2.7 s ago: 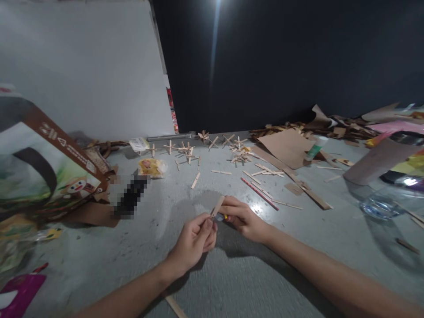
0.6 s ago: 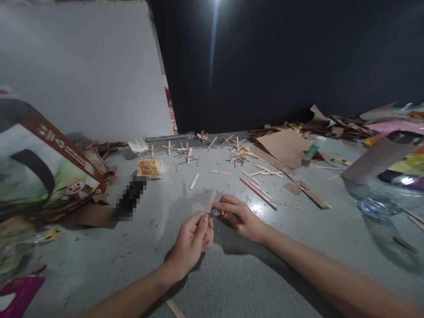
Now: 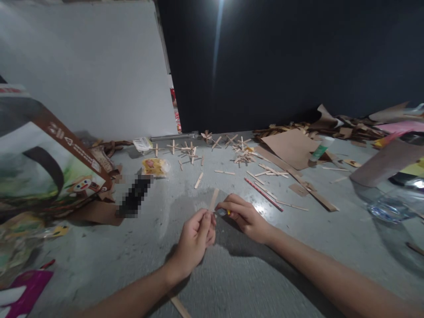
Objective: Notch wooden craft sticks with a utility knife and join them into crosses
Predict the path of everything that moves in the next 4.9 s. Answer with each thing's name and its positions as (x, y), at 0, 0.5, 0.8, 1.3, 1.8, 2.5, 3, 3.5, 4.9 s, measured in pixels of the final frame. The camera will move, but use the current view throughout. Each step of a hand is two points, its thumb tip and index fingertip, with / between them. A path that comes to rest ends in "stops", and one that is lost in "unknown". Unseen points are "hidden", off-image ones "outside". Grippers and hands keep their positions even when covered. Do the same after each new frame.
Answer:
left hand: (212, 211)/(213, 227) (217, 216)/(217, 233) (216, 216)/(217, 233) (217, 217)/(217, 232) (217, 216)/(218, 231) (216, 215)/(217, 230) (215, 213)/(217, 228) (218, 216)/(219, 231) (207, 207)/(208, 207)

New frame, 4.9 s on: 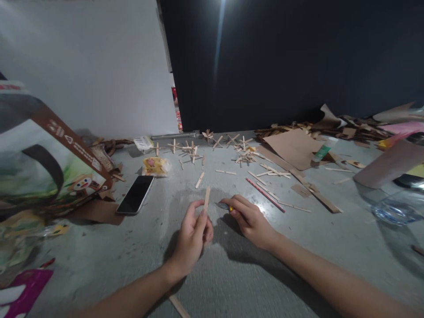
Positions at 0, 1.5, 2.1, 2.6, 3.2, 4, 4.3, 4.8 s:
yellow and black utility knife: (231, 208) (234, 216) (234, 227) (233, 229) (229, 216) (227, 212) stops
wooden craft stick: (206, 205) (209, 208) (219, 223) (216, 233) (196, 209) (213, 210) stops
left hand: (209, 208)/(209, 207) (213, 210)/(211, 217) (220, 214)/(216, 221) (227, 217)/(217, 235) (199, 195)/(197, 207) (214, 208)/(213, 218) (216, 211)/(216, 221) (215, 210)/(216, 221)
right hand: (229, 209)/(218, 205) (218, 218)/(217, 215) (228, 222)/(223, 226) (222, 222)/(223, 228) (223, 216)/(216, 209) (226, 210)/(214, 212) stops

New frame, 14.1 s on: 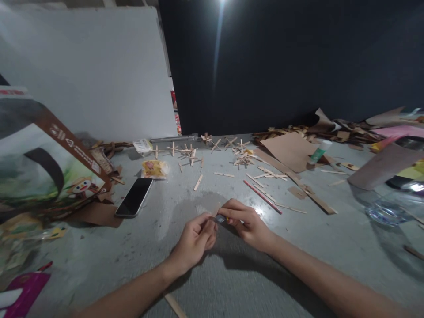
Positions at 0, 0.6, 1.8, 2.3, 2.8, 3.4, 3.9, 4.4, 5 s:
wooden craft stick: (213, 216) (213, 215) (214, 217) (214, 220) (213, 221) (215, 223) (216, 224) stops
left hand: (216, 219)/(215, 232) (216, 219)/(214, 231) (223, 224)/(215, 239) (223, 233)/(215, 236) (225, 229)/(214, 237) (225, 228)/(217, 242) (222, 231)/(217, 247) (222, 235)/(214, 250) (221, 235)/(214, 250)
right hand: (225, 217)/(209, 216) (225, 217)/(209, 215) (224, 216)/(211, 220) (228, 217)/(211, 220) (229, 216)/(212, 219) (227, 219)/(212, 222) (227, 220)/(212, 226) stops

